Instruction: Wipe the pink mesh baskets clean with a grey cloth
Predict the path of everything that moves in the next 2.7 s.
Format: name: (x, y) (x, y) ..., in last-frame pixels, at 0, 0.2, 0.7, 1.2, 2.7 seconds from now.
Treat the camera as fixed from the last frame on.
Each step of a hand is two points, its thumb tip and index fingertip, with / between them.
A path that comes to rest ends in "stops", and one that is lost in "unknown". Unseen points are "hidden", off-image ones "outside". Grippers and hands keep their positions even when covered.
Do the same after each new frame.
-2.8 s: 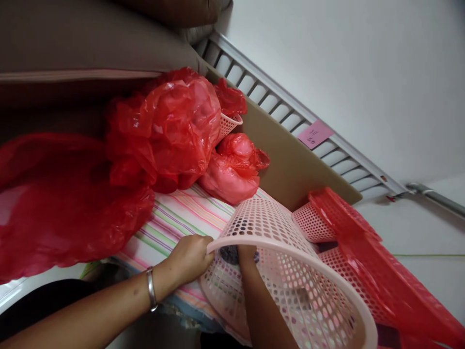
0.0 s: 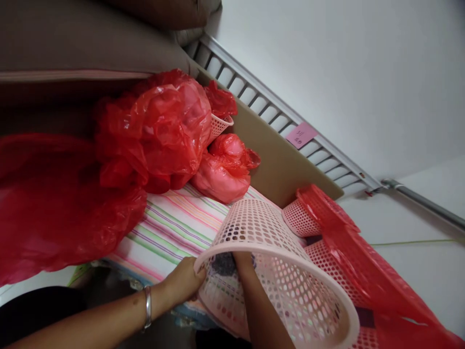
pink mesh basket: (267, 271) (273, 275) (270, 262) (265, 262) (266, 267)
grey cloth: hidden (211, 289) (210, 283) (221, 253) hidden
left hand: (204, 268)/(206, 279) (205, 263)/(207, 272) (203, 252)/(205, 259) (205, 262)/(206, 268) (204, 263)/(205, 277)

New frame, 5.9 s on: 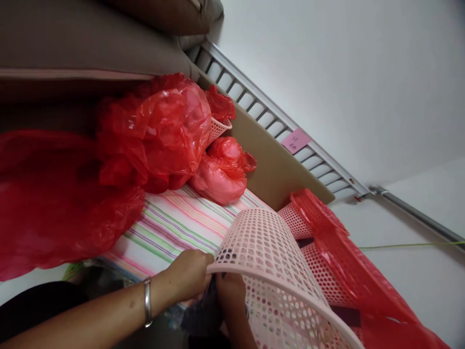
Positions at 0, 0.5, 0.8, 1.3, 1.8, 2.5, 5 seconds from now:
pink mesh basket: (270, 279) (267, 270) (275, 272) (258, 254) (263, 256) (260, 258) (258, 251)
grey cloth: (203, 310) (204, 295) (204, 286) (204, 274) (209, 279) (214, 265) hidden
left hand: (208, 268)/(208, 272) (205, 268)/(209, 268) (215, 282)/(219, 294) (199, 253)/(203, 257) (198, 254)/(204, 255) (200, 255)/(204, 259) (203, 251)/(205, 255)

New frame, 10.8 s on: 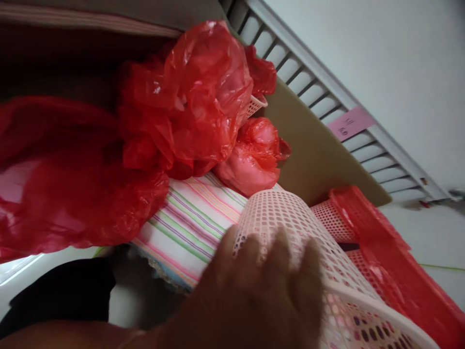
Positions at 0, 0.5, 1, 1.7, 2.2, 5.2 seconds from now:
pink mesh basket: (316, 267) (304, 271) (304, 262) (305, 267) (301, 264) (313, 295)
grey cloth: hidden hidden (241, 265) (245, 259) hidden (225, 309)
left hand: (289, 318)/(290, 269) (235, 276)/(245, 247) (234, 267)/(243, 264) (232, 254)/(235, 253) (237, 263)/(236, 263) (232, 267)/(232, 276)

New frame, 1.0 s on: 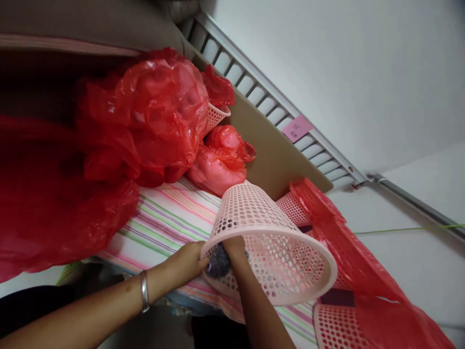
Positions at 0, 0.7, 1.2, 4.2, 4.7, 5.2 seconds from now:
pink mesh basket: (263, 244) (263, 248) (262, 247) (270, 270) (261, 257) (259, 255)
grey cloth: (218, 261) (222, 255) hidden (205, 304) (208, 281) (210, 263)
left hand: (207, 261)/(216, 257) (204, 250)/(209, 248) (210, 257)/(211, 257) (206, 261)/(207, 271) (197, 255)/(199, 259) (194, 260)/(198, 269)

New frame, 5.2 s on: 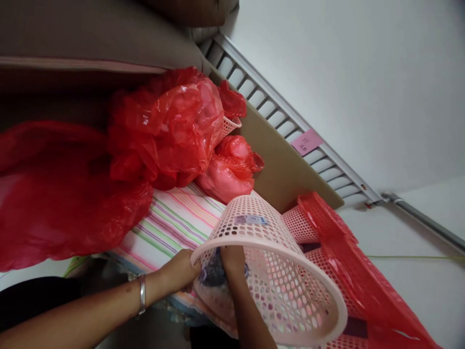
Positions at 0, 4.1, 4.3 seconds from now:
pink mesh basket: (264, 266) (270, 272) (272, 274)
grey cloth: (214, 269) hidden (217, 282)
left hand: (199, 264)/(203, 274) (209, 272)/(211, 281) (209, 275)/(213, 281)

